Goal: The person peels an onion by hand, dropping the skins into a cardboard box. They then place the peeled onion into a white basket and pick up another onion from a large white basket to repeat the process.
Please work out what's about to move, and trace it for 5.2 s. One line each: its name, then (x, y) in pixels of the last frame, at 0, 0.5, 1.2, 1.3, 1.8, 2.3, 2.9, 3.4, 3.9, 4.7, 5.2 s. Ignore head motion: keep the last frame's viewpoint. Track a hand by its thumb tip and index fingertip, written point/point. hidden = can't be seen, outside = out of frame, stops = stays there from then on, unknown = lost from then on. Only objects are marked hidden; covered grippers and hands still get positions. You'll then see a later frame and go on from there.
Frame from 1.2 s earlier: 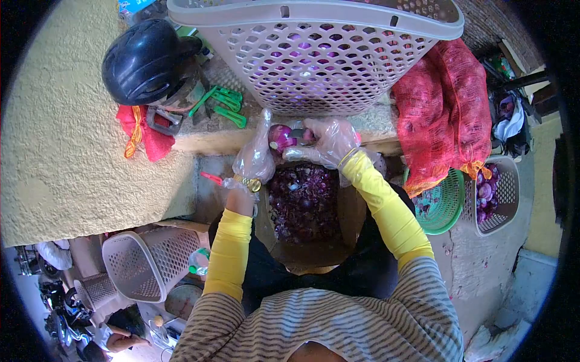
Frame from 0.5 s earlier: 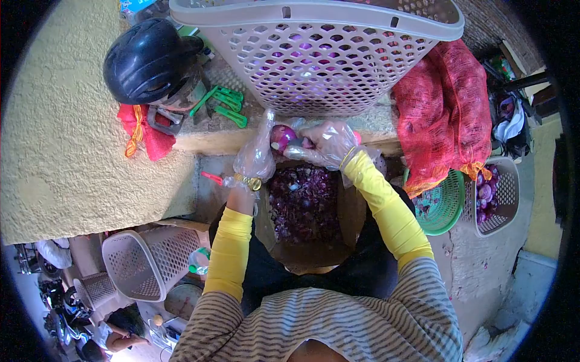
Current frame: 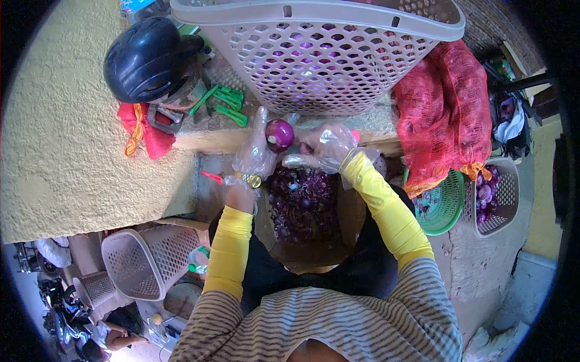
red onion: (279, 135) (277, 127) (275, 127) (277, 127) (281, 127) (281, 126) (281, 126) (282, 124) (278, 124) (281, 120) (278, 118)
small knife with pink handle: (304, 148) (294, 161) (301, 139) (304, 132) (308, 125) (308, 123) (307, 124) (307, 125) (305, 130) (309, 119) (304, 121)
left hand: (276, 122)/(278, 110) (259, 109)/(278, 111) (260, 113)/(282, 115) (258, 113)/(279, 113) (267, 112)/(282, 112) (268, 112)/(282, 110) (266, 111)/(282, 111) (267, 111)/(286, 110) (264, 109)/(283, 108) (263, 111)/(281, 103) (260, 114)/(271, 99)
right hand: (287, 164)/(308, 150) (280, 183)/(299, 164) (283, 153)/(305, 142) (286, 148)/(310, 136) (288, 140)/(316, 131) (289, 133)/(315, 131) (289, 135)/(317, 133) (291, 129)/(308, 134) (287, 139)/(310, 136) (286, 128)/(313, 128) (285, 123)/(304, 130)

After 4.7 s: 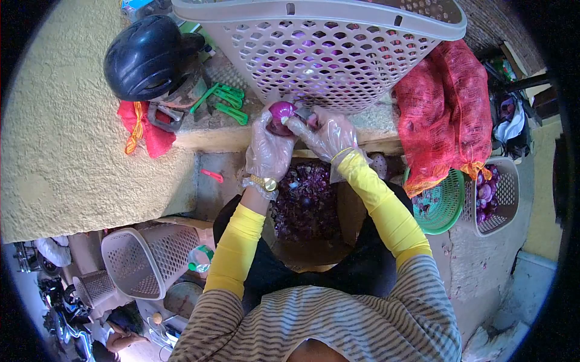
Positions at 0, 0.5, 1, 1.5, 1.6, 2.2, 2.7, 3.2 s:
red onion: (282, 118) (279, 116) (279, 117) (279, 117) (279, 117) (280, 118) (269, 117) (281, 123)
small knife with pink handle: (310, 118) (305, 120) (307, 115) (305, 117) (305, 118) (304, 125) (297, 142) (305, 130)
left hand: (264, 109)/(282, 101) (261, 112)/(273, 97) (259, 109)/(273, 98) (261, 110)/(272, 99) (262, 110)/(273, 99) (261, 110)/(277, 98) (247, 108)/(266, 98) (263, 112)/(280, 105)
right hand: (288, 126)/(314, 126) (287, 121)/(305, 128) (284, 124)/(311, 123) (284, 123)/(306, 125) (285, 122)/(304, 125) (284, 130)/(303, 128) (281, 155)/(299, 142) (285, 147)/(308, 132)

